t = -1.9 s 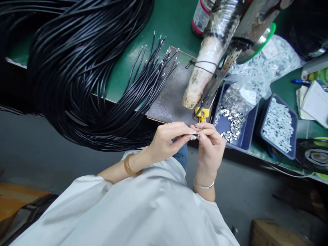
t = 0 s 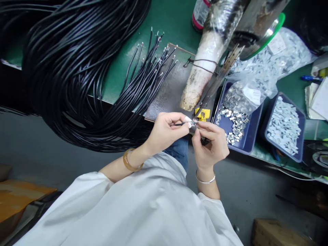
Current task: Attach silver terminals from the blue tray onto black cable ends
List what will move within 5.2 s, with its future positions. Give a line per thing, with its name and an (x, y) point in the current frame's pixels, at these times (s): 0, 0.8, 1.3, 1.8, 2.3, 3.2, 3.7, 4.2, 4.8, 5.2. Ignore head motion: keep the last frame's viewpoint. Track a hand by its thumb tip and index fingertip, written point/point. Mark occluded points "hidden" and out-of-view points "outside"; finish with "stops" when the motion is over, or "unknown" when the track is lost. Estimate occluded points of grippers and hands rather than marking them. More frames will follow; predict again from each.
left hand: (193, 126)/(189, 130) (191, 125)/(193, 128) (192, 124)/(191, 127) (191, 124)/(191, 126) (193, 122)/(193, 125) (193, 124)/(190, 126) (192, 125)/(188, 129) (192, 128)/(189, 134) (191, 121)/(191, 128) (191, 125)/(192, 128)
right hand: (195, 130)/(197, 131) (196, 128)/(196, 129) (194, 128)/(195, 129) (195, 127)/(195, 128) (196, 126)/(196, 127) (196, 128)/(198, 131) (194, 129)/(195, 131) (195, 129)/(195, 130) (195, 126)/(195, 124) (195, 128)/(197, 130)

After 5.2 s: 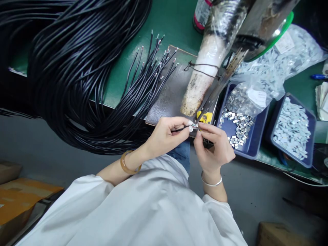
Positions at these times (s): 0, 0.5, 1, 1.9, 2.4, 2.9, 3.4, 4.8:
black cable: (179, 129) (177, 134) (179, 129) (179, 131) (179, 138) (176, 139) (178, 131) hidden
small silver terminal: (196, 126) (196, 132) (196, 127) (196, 127) (191, 137) (196, 133) (197, 127) hidden
left hand: (192, 129)/(193, 133) (190, 133)/(192, 137) (191, 129)/(189, 134) (196, 129)/(193, 132) (200, 148)/(198, 146) (189, 141)/(194, 134) (193, 128)/(193, 131) unknown
right hand: (196, 132)/(198, 135) (200, 138)/(198, 137) (196, 134)/(198, 135) (196, 136)/(198, 140) (191, 142)/(191, 138) (201, 135)/(200, 137) (197, 133)/(199, 135) (263, 93)/(265, 93)

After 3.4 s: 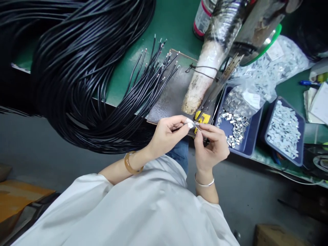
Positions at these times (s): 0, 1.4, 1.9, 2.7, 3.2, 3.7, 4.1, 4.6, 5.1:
black cable: hidden hidden hidden hidden (124, 108) (154, 123) (188, 141) (175, 133) (181, 135)
small silver terminal: hidden hidden hidden hidden hidden hidden (225, 134) (223, 132) (200, 135)
thin silver solder wire: hidden (226, 97) (225, 101) (228, 94) (241, 113) (264, 148) hidden hidden hidden
right hand: (197, 131)/(199, 132) (256, 95)/(259, 95) (255, 104)/(256, 106) (236, 125)/(236, 127) unknown

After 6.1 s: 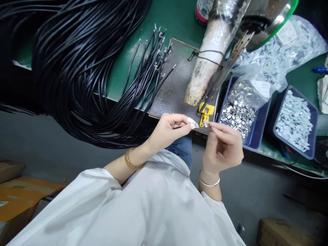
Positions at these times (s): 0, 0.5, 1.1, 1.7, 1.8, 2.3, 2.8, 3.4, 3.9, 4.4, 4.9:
black cable: (179, 124) (181, 120) (182, 116) (182, 116) (182, 118) (182, 118) (181, 119) (182, 128) (181, 120) stops
small silver terminal: (206, 124) (199, 118) (201, 113) (200, 115) (201, 117) (201, 115) (201, 117) (200, 121) (202, 117) stops
left hand: (199, 127)/(195, 129) (198, 122)/(197, 123) (199, 115)/(198, 118) (198, 118)/(198, 120) (198, 119)/(199, 120) (198, 119)/(198, 121) (198, 119)/(200, 121) (192, 126)/(201, 123) (195, 119)/(198, 122) (196, 118)/(198, 119) (196, 118)/(196, 120)
right hand: (207, 131)/(209, 129) (198, 127)/(199, 128) (199, 122)/(201, 122) (198, 123)/(200, 124) (204, 124)/(206, 123) (202, 123)/(205, 123) (202, 123)/(204, 124) (200, 123)/(200, 127) (203, 123)/(205, 125) (200, 121)/(202, 122) (200, 121)/(201, 120)

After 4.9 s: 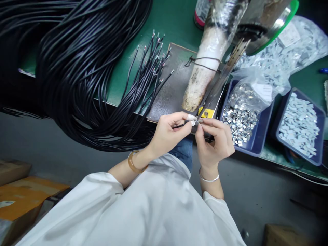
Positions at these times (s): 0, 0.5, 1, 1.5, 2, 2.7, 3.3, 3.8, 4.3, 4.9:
right hand: (199, 126)/(200, 126) (198, 127)/(199, 128) (198, 128)/(199, 130) (201, 127)/(201, 128) (201, 124)/(202, 125) (201, 125)/(202, 127) (221, 133)/(231, 129) (201, 127)/(204, 129) (201, 126)/(202, 128) (204, 130)/(205, 133)

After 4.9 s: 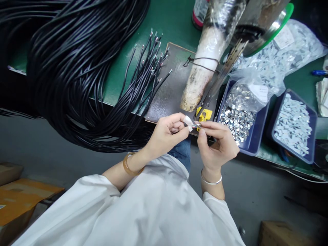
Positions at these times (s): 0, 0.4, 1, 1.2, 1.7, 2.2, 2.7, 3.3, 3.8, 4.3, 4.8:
black cable: (180, 126) (175, 148) hidden hidden hidden hidden hidden hidden hidden hidden hidden
black cable: hidden hidden (115, 82) (167, 142) (181, 139) (184, 142) (179, 137) (176, 137) (178, 138) (177, 138) (176, 128)
small silver terminal: (197, 124) (192, 150) hidden hidden hidden hidden hidden hidden hidden hidden hidden
small silver terminal: hidden hidden (221, 123) (236, 121) (201, 132) (202, 142) (196, 134) (195, 132) (193, 130) (194, 131) (199, 127)
left hand: (194, 130)/(190, 130) (179, 147)/(182, 147) (133, 97)/(132, 94) (182, 148)/(180, 138) (198, 138)/(195, 143) (196, 143)/(199, 142) (194, 138)/(190, 142) (194, 136)/(192, 138) (190, 133)/(190, 138) (198, 138)/(190, 140) (194, 131)/(192, 133)

